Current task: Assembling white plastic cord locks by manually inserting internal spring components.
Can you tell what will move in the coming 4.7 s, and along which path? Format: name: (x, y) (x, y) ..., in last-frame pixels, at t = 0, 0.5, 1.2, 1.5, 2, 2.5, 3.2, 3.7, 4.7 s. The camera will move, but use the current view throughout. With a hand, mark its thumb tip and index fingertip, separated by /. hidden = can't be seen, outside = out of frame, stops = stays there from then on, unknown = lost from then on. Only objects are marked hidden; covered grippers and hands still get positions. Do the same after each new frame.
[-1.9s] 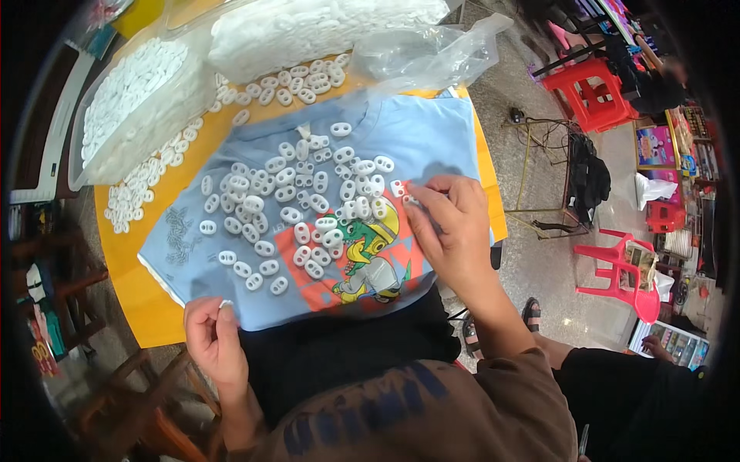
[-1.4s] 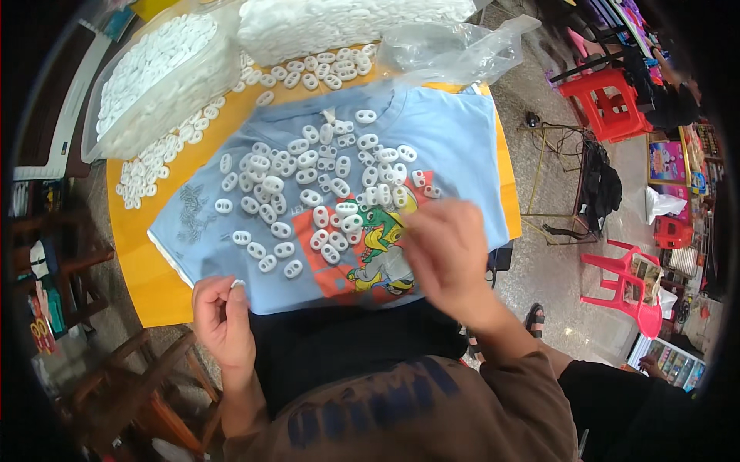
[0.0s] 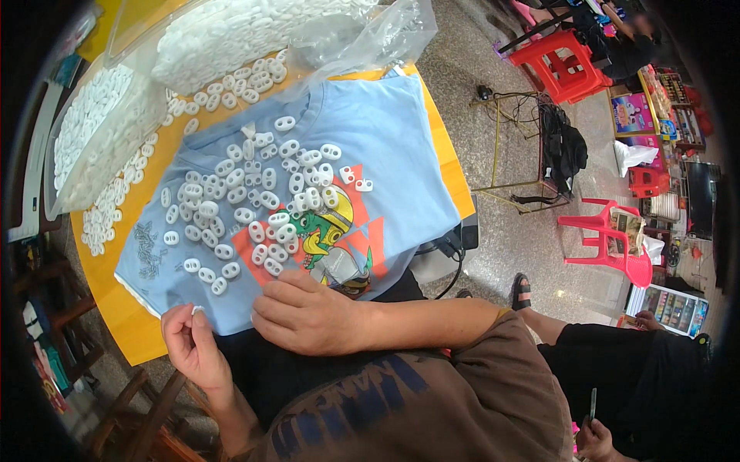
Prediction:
small white cord lock plunger: (198, 310) (197, 325) (240, 340) (239, 333) (178, 304) (188, 307) (188, 307) (188, 306) (195, 324)
left hand: (197, 315)/(190, 307) (197, 330)/(188, 325) (234, 348)/(228, 325) (235, 341)/(227, 322) (183, 313)/(174, 304) (189, 316)/(178, 308) (189, 316)/(180, 307) (189, 315)/(180, 305) (188, 329)/(177, 321)
right hand: (282, 330)/(267, 316) (295, 309)/(278, 288) (273, 292)/(249, 284) (278, 287)/(255, 280) (208, 285)/(186, 275) (215, 271)/(192, 249) (227, 278)/(198, 260) (221, 250)/(201, 246) (238, 300)/(222, 293)

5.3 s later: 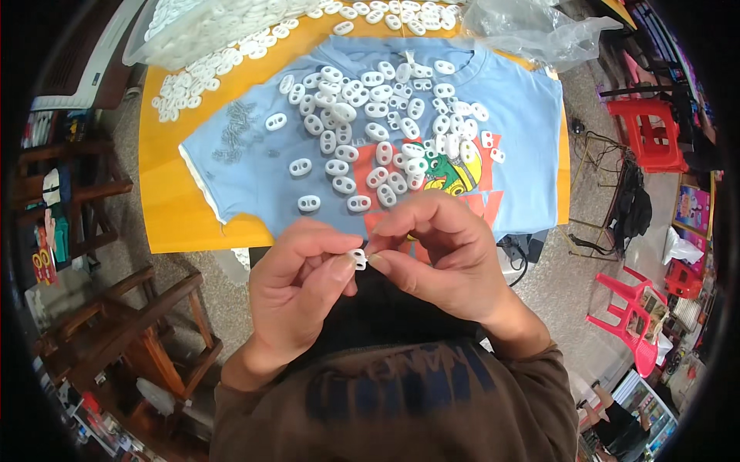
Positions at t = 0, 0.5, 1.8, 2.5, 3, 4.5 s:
left hand: (346, 263)/(351, 244) (345, 257)/(350, 240) (357, 267)/(357, 252) (352, 263)/(351, 246) (355, 261)/(352, 246) (364, 268)/(361, 248)
right hand: (383, 262)/(384, 233) (381, 260)/(382, 232) (392, 270)/(393, 257) (382, 270)/(384, 247) (380, 262)/(377, 252) (382, 260)/(379, 259)

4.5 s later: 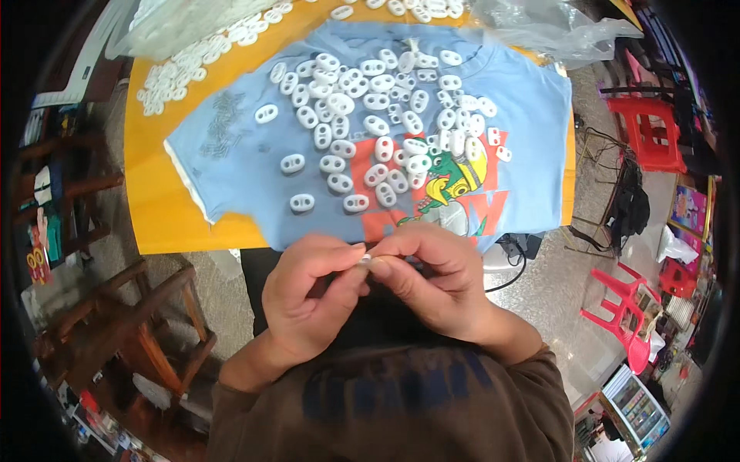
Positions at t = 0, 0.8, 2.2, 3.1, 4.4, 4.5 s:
small white cord lock plunger: (365, 260) (329, 237) (389, 280) (395, 370) (411, 342) (411, 342)
white oval cord lock housing: hidden hidden (433, 257) (439, 354) (433, 346) (433, 346)
small metal spring: hidden (341, 243) (408, 278) (409, 367) hidden hidden
left hand: (360, 272)/(357, 253) (326, 248)/(314, 228) (385, 295)/(383, 263) (391, 376)/(387, 362) (409, 353)/(404, 329) (408, 354)/(405, 329)
right hand: (380, 266)/(377, 265) (486, 185)/(496, 166) (459, 259)/(427, 229) (447, 359)/(418, 341) (435, 349)/(435, 335) (436, 349)/(434, 334)

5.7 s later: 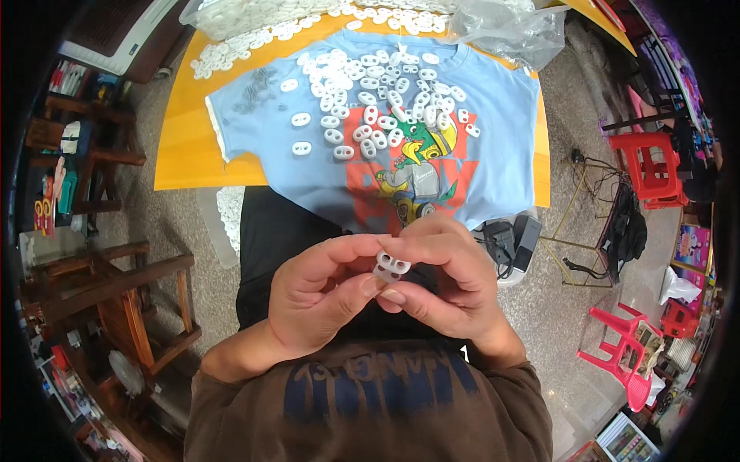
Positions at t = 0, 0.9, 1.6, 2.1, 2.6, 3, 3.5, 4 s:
small white cord lock plunger: (384, 274) (396, 308) hidden hidden hidden hidden hidden hidden
white oval cord lock housing: (393, 263) (400, 295) (394, 302) (394, 298) (380, 281) (239, 237) hidden hidden
left hand: (370, 282)/(380, 234) (389, 316)/(392, 268) (393, 313)/(389, 289) (384, 311)/(385, 278) (373, 289)/(375, 261) (232, 246)/(231, 233) (191, 246)/(171, 234) (337, 166)/(354, 134)
right hand: (393, 288)/(387, 244) (408, 324)/(389, 272) (409, 321)/(397, 285) (407, 325)/(391, 280) (379, 296)/(383, 266) (358, 268)/(358, 255) (314, 302)/(309, 293) (326, 277)/(325, 268)

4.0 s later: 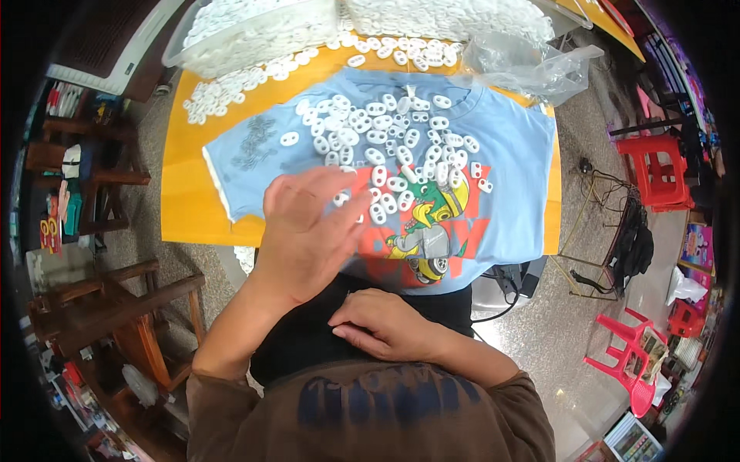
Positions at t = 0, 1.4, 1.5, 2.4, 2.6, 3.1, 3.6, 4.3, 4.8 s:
small white cord lock plunger: hidden hidden (340, 110) (248, 194) (258, 190) hidden hidden hidden hidden
small metal spring: hidden hidden hidden (285, 165) (285, 165) hidden hidden (266, 192) (273, 200)
left hand: (345, 231)/(361, 202) (380, 161)/(392, 147) (385, 160)/(393, 149) (247, 204)/(242, 190) (255, 202)/(249, 185) (264, 208)/(254, 185) (262, 204)/(253, 183) (252, 208)/(249, 184) (279, 213)/(271, 198)
right hand: (339, 332)/(338, 324) (341, 302)/(338, 295) (340, 303)/(338, 295) (326, 260)/(308, 241) (310, 201)/(294, 182) (308, 183)/(295, 171) (303, 171)/(299, 162) (279, 193)/(280, 169) (280, 197)/(282, 177)

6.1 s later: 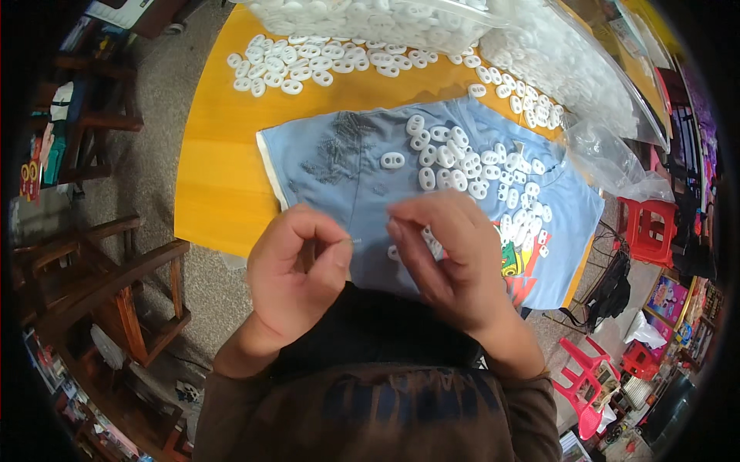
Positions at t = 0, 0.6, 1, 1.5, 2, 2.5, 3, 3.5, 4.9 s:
small white cord lock plunger: hidden hidden (437, 372) (433, 392) (439, 391) (437, 391) (431, 385) (437, 379) (421, 293)
small metal spring: (355, 241) (428, 345) (452, 382) (447, 400) (445, 396) (442, 393) (439, 389) (444, 379) (422, 299)
left hand: (348, 241)/(339, 238) (413, 337)/(421, 342) (429, 380)/(436, 359) (427, 397)/(433, 385) (428, 391)/(442, 391) (426, 389)/(448, 385) (421, 382)/(431, 385) (426, 385)/(435, 378) (417, 297)/(412, 281)
right hand: (400, 227)/(398, 213) (441, 348)/(429, 343) (460, 382)/(454, 376) (457, 399)/(451, 396) (448, 397)/(447, 395) (450, 401)/(450, 397) (445, 394)/(449, 394) (450, 384)/(455, 380) (526, 252)/(537, 235)

